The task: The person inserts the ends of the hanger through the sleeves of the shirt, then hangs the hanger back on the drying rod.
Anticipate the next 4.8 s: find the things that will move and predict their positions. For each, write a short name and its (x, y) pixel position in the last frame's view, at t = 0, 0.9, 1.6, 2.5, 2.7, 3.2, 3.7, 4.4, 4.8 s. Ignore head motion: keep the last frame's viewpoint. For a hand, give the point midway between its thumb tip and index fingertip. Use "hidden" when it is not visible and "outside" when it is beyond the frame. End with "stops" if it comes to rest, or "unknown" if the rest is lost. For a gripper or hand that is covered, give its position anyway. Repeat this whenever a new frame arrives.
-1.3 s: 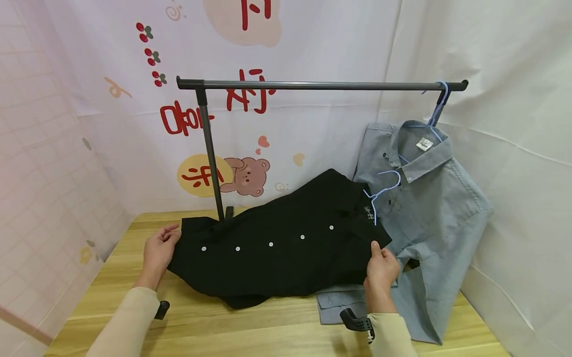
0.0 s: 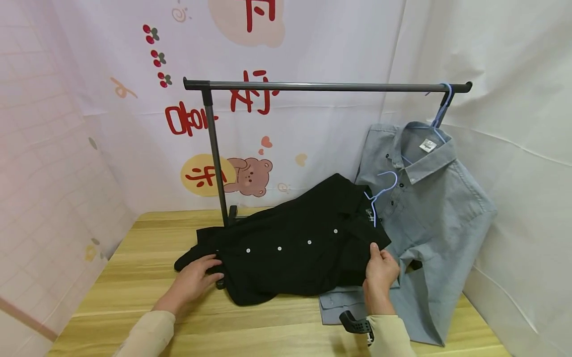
black button-up shirt: (302, 246) (299, 241) (298, 241) (299, 238) (298, 238) (301, 239) (300, 227) (300, 241) (300, 240)
light blue clothes hanger: (373, 199) (373, 199) (367, 185) (362, 169) (359, 167) (367, 174) (371, 177) (364, 178) (364, 177)
left hand: (220, 272) (191, 235) unknown
right hand: (377, 254) (376, 254) (377, 242) (375, 225) (371, 223) (376, 228) (377, 229) (370, 231) (371, 231)

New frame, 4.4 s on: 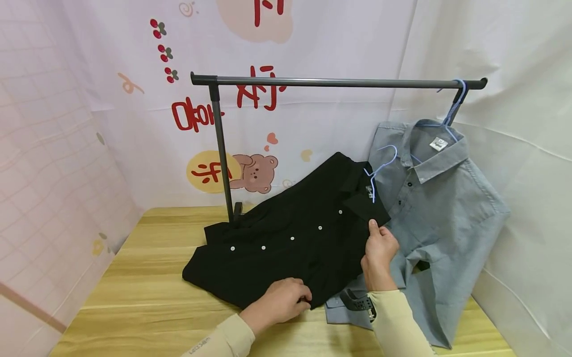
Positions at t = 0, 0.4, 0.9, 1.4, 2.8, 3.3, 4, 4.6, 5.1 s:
light blue clothes hanger: (372, 177) (372, 176) (369, 174) (361, 173) (370, 178) (381, 184) (384, 187) (386, 188) (388, 194)
left hand: (311, 306) (308, 300) (281, 244) (284, 243) (280, 261) (266, 245) (243, 260) (221, 267) (194, 266)
right hand: (378, 231) (378, 231) (374, 229) (364, 228) (369, 233) (378, 237) (381, 240) stops

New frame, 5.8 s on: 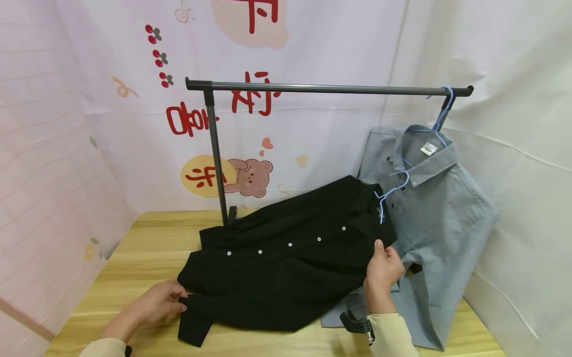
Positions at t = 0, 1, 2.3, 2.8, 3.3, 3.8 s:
black button-up shirt: (298, 256) (297, 257) (309, 256) (307, 253) (282, 236) (263, 227)
light blue clothes hanger: (382, 198) (379, 193) (386, 176) (357, 156) (285, 115) (244, 107)
right hand: (382, 251) (383, 250) (387, 233) (369, 212) (321, 175) (275, 151)

